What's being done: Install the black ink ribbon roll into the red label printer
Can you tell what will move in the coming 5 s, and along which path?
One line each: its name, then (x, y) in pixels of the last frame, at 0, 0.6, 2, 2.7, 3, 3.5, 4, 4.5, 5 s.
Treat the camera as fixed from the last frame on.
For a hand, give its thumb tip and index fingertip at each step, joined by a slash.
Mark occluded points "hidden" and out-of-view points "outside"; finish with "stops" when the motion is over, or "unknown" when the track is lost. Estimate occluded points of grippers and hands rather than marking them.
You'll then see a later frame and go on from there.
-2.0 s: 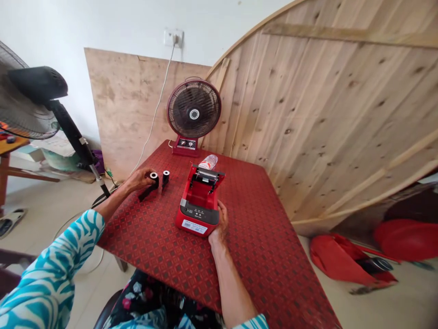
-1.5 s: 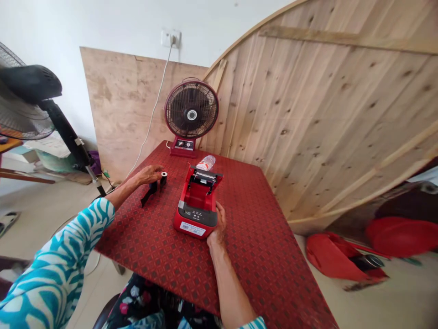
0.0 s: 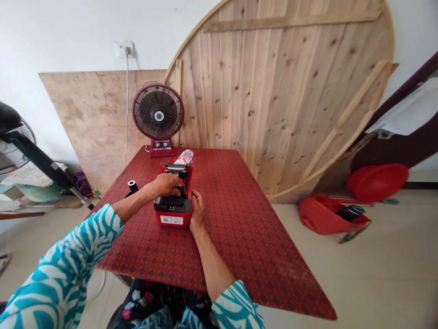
left hand: (177, 194)/(181, 187) (179, 197)/(183, 197) (171, 199)/(171, 205) (182, 199)/(183, 201) (179, 200)/(174, 208) (174, 197)/(181, 193) (174, 190)/(174, 190) (173, 199)/(182, 206) (175, 194)/(180, 197)

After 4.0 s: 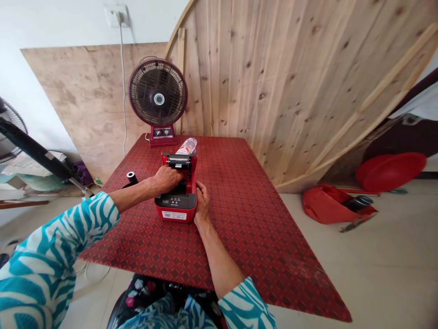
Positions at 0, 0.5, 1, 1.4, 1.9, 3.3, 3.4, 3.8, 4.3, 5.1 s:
left hand: (175, 183)/(176, 183) (174, 192)/(184, 201) (177, 187)/(182, 190) (180, 189)/(184, 191) (178, 190)/(183, 191) (171, 224)/(181, 213) (174, 223)/(182, 210) (171, 223)/(180, 213) (171, 227)/(179, 214) (159, 194)/(157, 179)
right hand: (197, 188)/(194, 182) (197, 188)/(194, 181) (196, 187)/(194, 181) (197, 187)/(195, 181) (197, 187)/(194, 181) (196, 187)/(195, 182) (196, 188)/(195, 182) (203, 171)/(203, 166) (198, 164)/(191, 168) (195, 185)/(196, 176)

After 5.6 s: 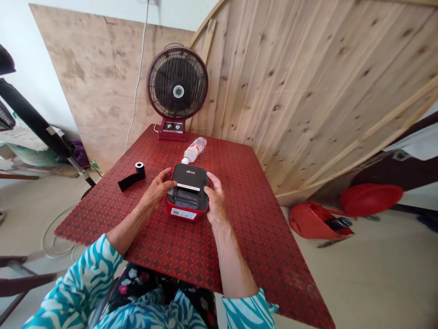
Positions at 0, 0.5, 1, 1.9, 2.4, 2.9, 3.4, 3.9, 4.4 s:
red label printer with black lid: (188, 192) (188, 193) (188, 193) (185, 186) stops
thinner black ink ribbon roll: (193, 184) (193, 184) (193, 184) (193, 184) (192, 174) (196, 177) (160, 150) (160, 158) (159, 159)
left hand: (177, 182)/(174, 168) (172, 191)/(174, 171) (171, 191)/(175, 170) (179, 188)/(184, 188) (184, 182)/(190, 179) (182, 180)/(185, 171) (158, 154)/(157, 147) (160, 161)/(162, 155) (136, 172)/(137, 160)
right hand: (204, 186)/(207, 174) (209, 188)/(207, 181) (208, 189)/(205, 185) (207, 187)/(203, 180) stops

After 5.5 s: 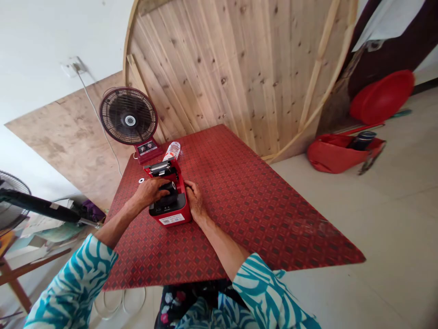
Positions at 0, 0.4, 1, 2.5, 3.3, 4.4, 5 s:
left hand: (167, 192)/(172, 184) (171, 194)/(175, 191) (168, 196)/(171, 196) (167, 223)/(173, 215) (156, 196)/(154, 185) (154, 206)/(155, 189) (160, 200)/(161, 194)
right hand: (188, 188)/(183, 182) (188, 188)/(183, 182) (188, 188)/(183, 182) (181, 182)/(180, 183) (182, 186)/(181, 175) unknown

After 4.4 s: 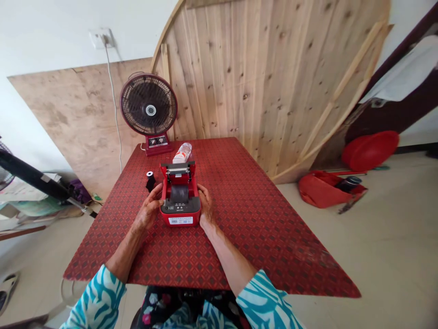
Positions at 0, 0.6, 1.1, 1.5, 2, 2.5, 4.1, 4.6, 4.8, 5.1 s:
thicker black ink ribbon roll: (179, 191) (182, 184) (178, 187) (178, 186) (180, 184) (181, 185) (151, 192) (154, 198) (155, 197) (165, 201)
left hand: (163, 201)/(165, 184) (175, 197)/(176, 191) (180, 194)/(185, 188) (180, 192)/(186, 186) (181, 189)/(187, 181) (183, 190)/(185, 178) (148, 186)/(152, 181) (156, 188)/(164, 179) (157, 191)/(164, 179) (167, 196)/(169, 183)

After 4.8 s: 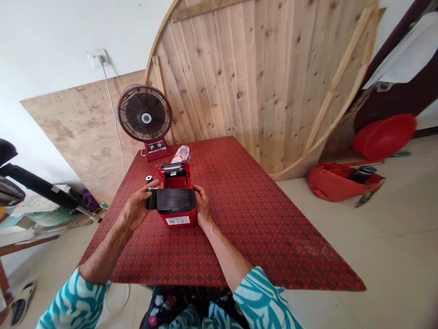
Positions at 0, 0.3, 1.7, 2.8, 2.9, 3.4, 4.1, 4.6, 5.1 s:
thicker black ink ribbon roll: (151, 199) (159, 202) (153, 252) (150, 272) (152, 273) (130, 241) (138, 197) (133, 192) (135, 193)
left hand: (152, 193)/(160, 182) (160, 197)/(163, 185) (156, 252)/(160, 231) (145, 265)/(162, 237) (148, 274)/(158, 239) (132, 246)/(135, 222) (145, 198)/(143, 189) (137, 190)/(133, 183) (136, 181)/(137, 178)

